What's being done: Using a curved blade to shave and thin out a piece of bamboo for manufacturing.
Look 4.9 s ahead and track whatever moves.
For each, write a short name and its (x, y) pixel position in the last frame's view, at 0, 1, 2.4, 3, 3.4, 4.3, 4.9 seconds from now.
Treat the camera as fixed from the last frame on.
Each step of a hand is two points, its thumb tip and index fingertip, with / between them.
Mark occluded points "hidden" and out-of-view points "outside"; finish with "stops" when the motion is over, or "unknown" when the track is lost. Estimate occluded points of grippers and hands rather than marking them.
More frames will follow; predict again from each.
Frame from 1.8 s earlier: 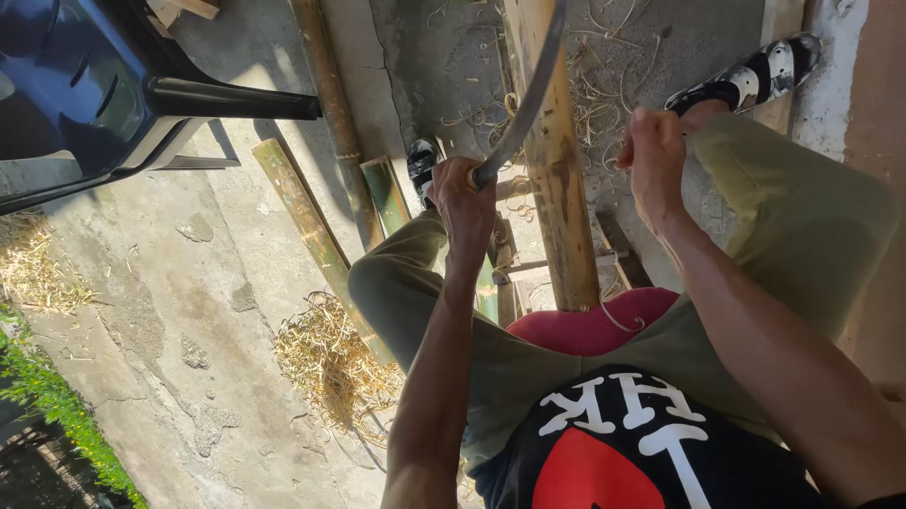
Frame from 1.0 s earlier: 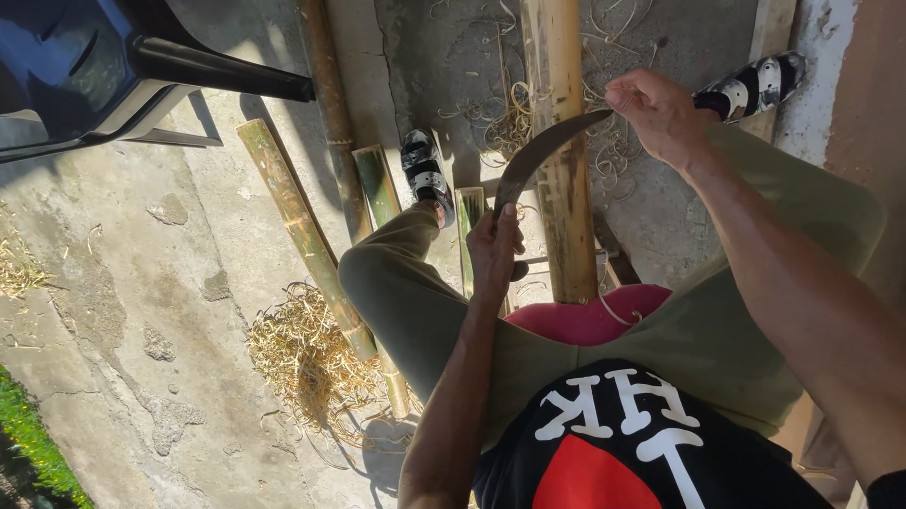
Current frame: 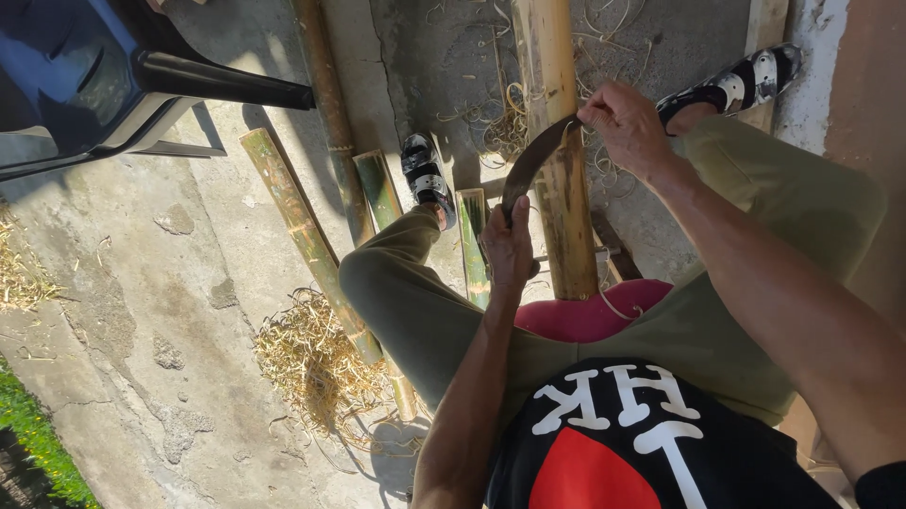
curved sickle blade: (521, 173) (526, 195) (531, 144) (534, 153) (537, 161) (542, 185) (537, 117)
left hand: (523, 199)/(520, 222) (530, 217)/(523, 237) (531, 173)/(522, 195) (532, 186)/(530, 208) (534, 203)/(528, 227) (543, 225)/(538, 244) (532, 146)/(514, 176)
right hand: (578, 112)/(590, 115) (596, 141)/(605, 140) (589, 93)/(593, 90) (587, 112)/(591, 111) (584, 124)/(588, 121) (586, 146)/(587, 143) (587, 102)/(591, 96)

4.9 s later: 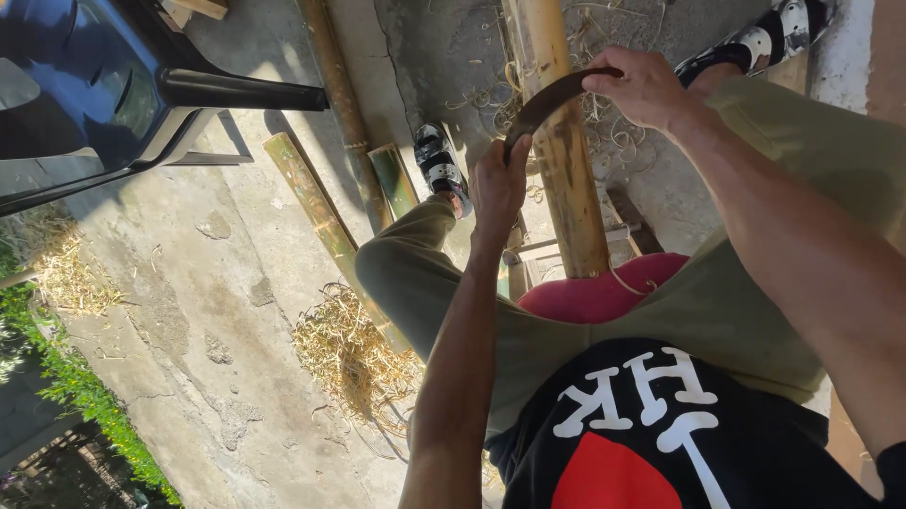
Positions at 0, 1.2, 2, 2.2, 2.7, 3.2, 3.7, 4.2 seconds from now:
curved sickle blade: (534, 112) (511, 181) (478, 163) (498, 154) (523, 146) (519, 139) (525, 154) (529, 174)
left hand: (529, 141)/(514, 172) (494, 213)/(485, 225) (484, 189)/(476, 202) (492, 178)/(490, 194) (525, 167)/(526, 192) (524, 180)/(526, 205) (528, 192)/(531, 215) (520, 202)/(541, 226)
right hand: (584, 91)/(590, 84) (623, 187)/(634, 172) (629, 179)/(638, 168) (650, 146)/(655, 142) (578, 69)/(589, 73) (570, 55)/(582, 56) (578, 77)/(590, 80) (588, 110)/(594, 112)

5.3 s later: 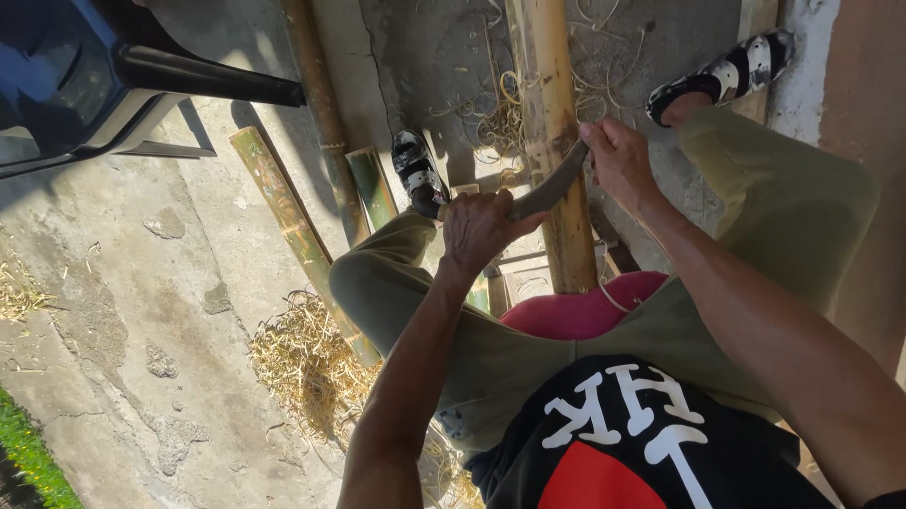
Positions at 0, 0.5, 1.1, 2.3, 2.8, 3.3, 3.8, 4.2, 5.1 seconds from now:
curved sickle blade: (539, 199) (535, 191) (537, 187) (413, 218) (413, 173) (429, 198) (440, 96) outside (544, 100)
left hand: (545, 213)/(505, 212) (543, 213)/(500, 211) (543, 202)/(504, 203) (419, 214)/(431, 227) (437, 209)/(449, 219) (456, 212)/(455, 212) (428, 152)/(441, 164) (516, 13)/(484, 44) (531, 118)/(497, 133)
right hand: (583, 125)/(592, 149) (576, 116)/(580, 137) (580, 110)/(578, 132) (545, 92)/(570, 79) (516, 164)/(563, 134) (528, 189)/(534, 148) (711, 41)/(720, 40) (570, 9)/(579, 14) (575, 105)/(595, 105)

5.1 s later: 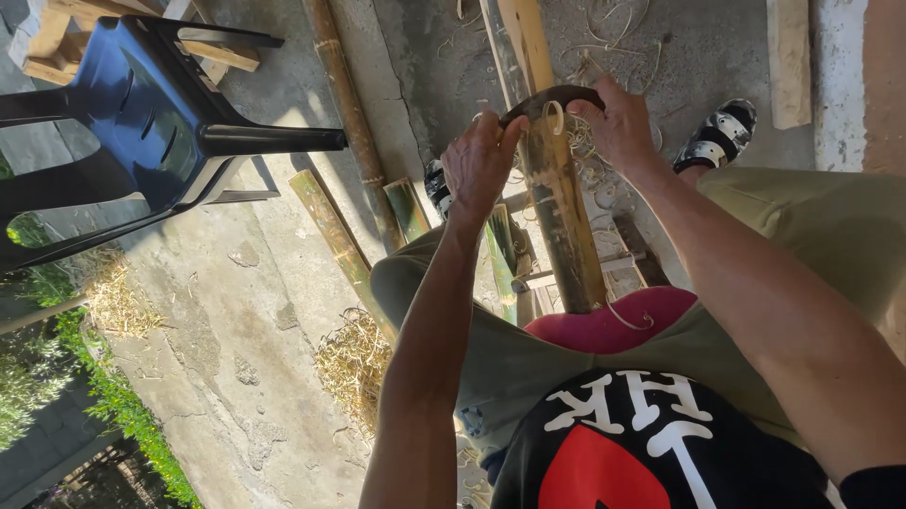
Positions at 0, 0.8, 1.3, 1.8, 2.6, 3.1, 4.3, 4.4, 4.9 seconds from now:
curved sickle blade: (538, 103) (574, 276) (557, 173) (575, 284) (513, 14) (541, 125) (512, 12) (510, 18) (539, 131)
left hand: (524, 121)/(496, 137) (563, 283)/(539, 292) (544, 191)/(523, 211) (571, 302)/(545, 309) (499, 29)/(474, 45) (526, 145)/(502, 160) (497, 20)/(474, 25) (496, 27)/(474, 33) (525, 148)/(504, 160)
right hand: (569, 105)/(592, 104) (610, 278)/(625, 273) (583, 174)/(596, 167) (614, 277)/(623, 271) (552, 15)/(558, 10) (573, 132)/(600, 129) (537, 6)/(545, 7) (545, 21)/(558, 14) (574, 143)/(595, 137)

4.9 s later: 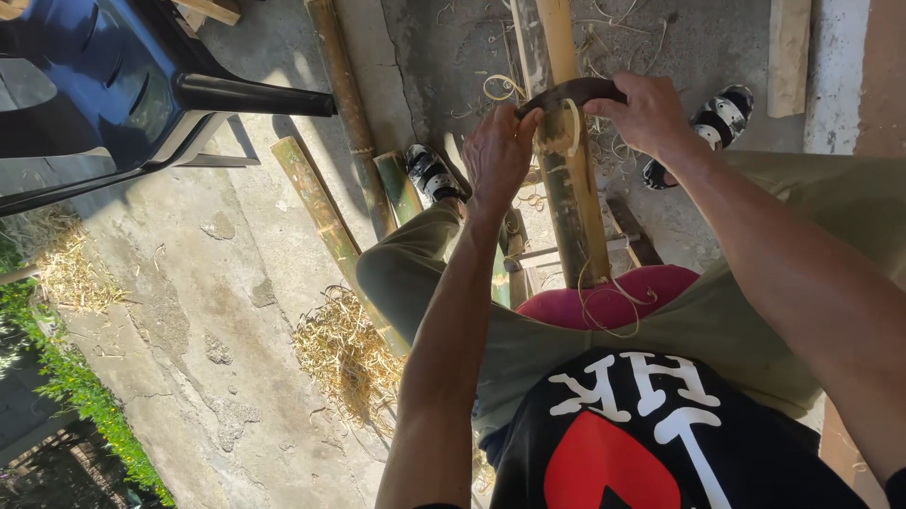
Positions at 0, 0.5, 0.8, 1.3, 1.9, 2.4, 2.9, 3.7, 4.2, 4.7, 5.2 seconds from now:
curved sickle blade: (552, 96) (571, 240) (541, 49) (541, 32) (566, 217) (537, 49) (549, 120) (547, 58) (563, 183) (550, 115) (564, 209)
left hand: (539, 112)/(515, 125) (559, 244)/(537, 250) (521, 67)/(505, 81) (526, 53)/(505, 66) (555, 227)/(535, 233) (519, 69)/(500, 72) (534, 138)/(512, 138) (533, 83)/(509, 94) (547, 203)/(527, 207) (533, 135)/(515, 141) (548, 224)/(530, 227)
right hand: (587, 111)/(608, 107) (618, 244)/(630, 239) (581, 48)/(599, 50) (576, 38)/(595, 29) (605, 221)/(629, 221) (582, 50)/(603, 48) (590, 121)/(618, 119) (587, 74)/(619, 71) (599, 196)/(632, 197) (590, 123)/(618, 123) (607, 214)/(637, 214)

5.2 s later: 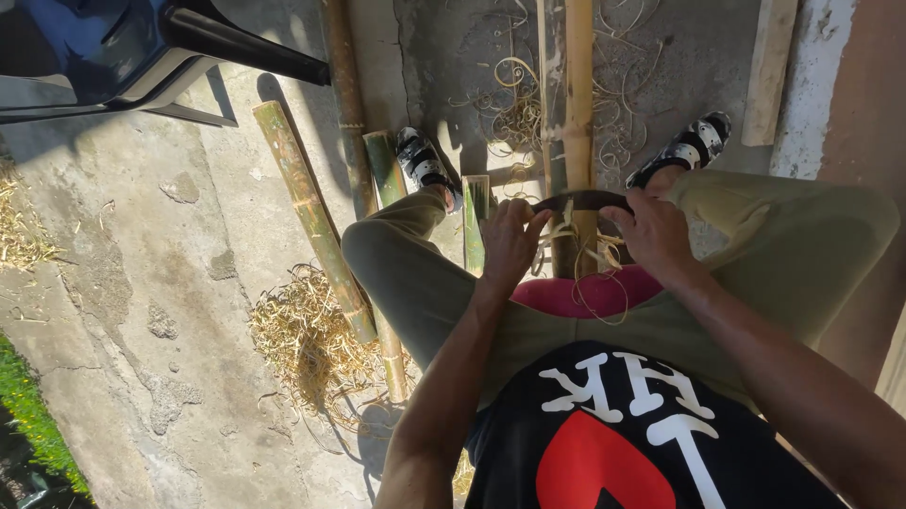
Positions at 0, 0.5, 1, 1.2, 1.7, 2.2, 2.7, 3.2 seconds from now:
curved sickle blade: (562, 202) (379, 150) (331, 180) (317, 190) (287, 195) (277, 191) (312, 164) (302, 172)
partly shaved bamboo pole: (566, 130) (566, 130) (563, 107) (548, 100) (520, 109) (520, 109) (539, 93) (543, 106)
curly bamboo shaving strips: (580, 249) (569, 240) (549, 248) (588, 282) (583, 304) (593, 195) (543, 114) (542, 118)
left hand: (546, 215)/(527, 216) (385, 202)/(398, 228) (340, 223)/(371, 235) (325, 231)/(359, 240) (305, 239)/(339, 242) (299, 233)/(334, 235) (328, 214)/(362, 223) (324, 216)/(357, 224)
right hand: (603, 212)/(630, 215) (585, 285)/(588, 224) (543, 273)/(531, 265) (558, 263)/(554, 274) (584, 275)/(578, 286) (582, 187)/(594, 147) (517, 112)/(550, 83) (521, 108)/(554, 88)

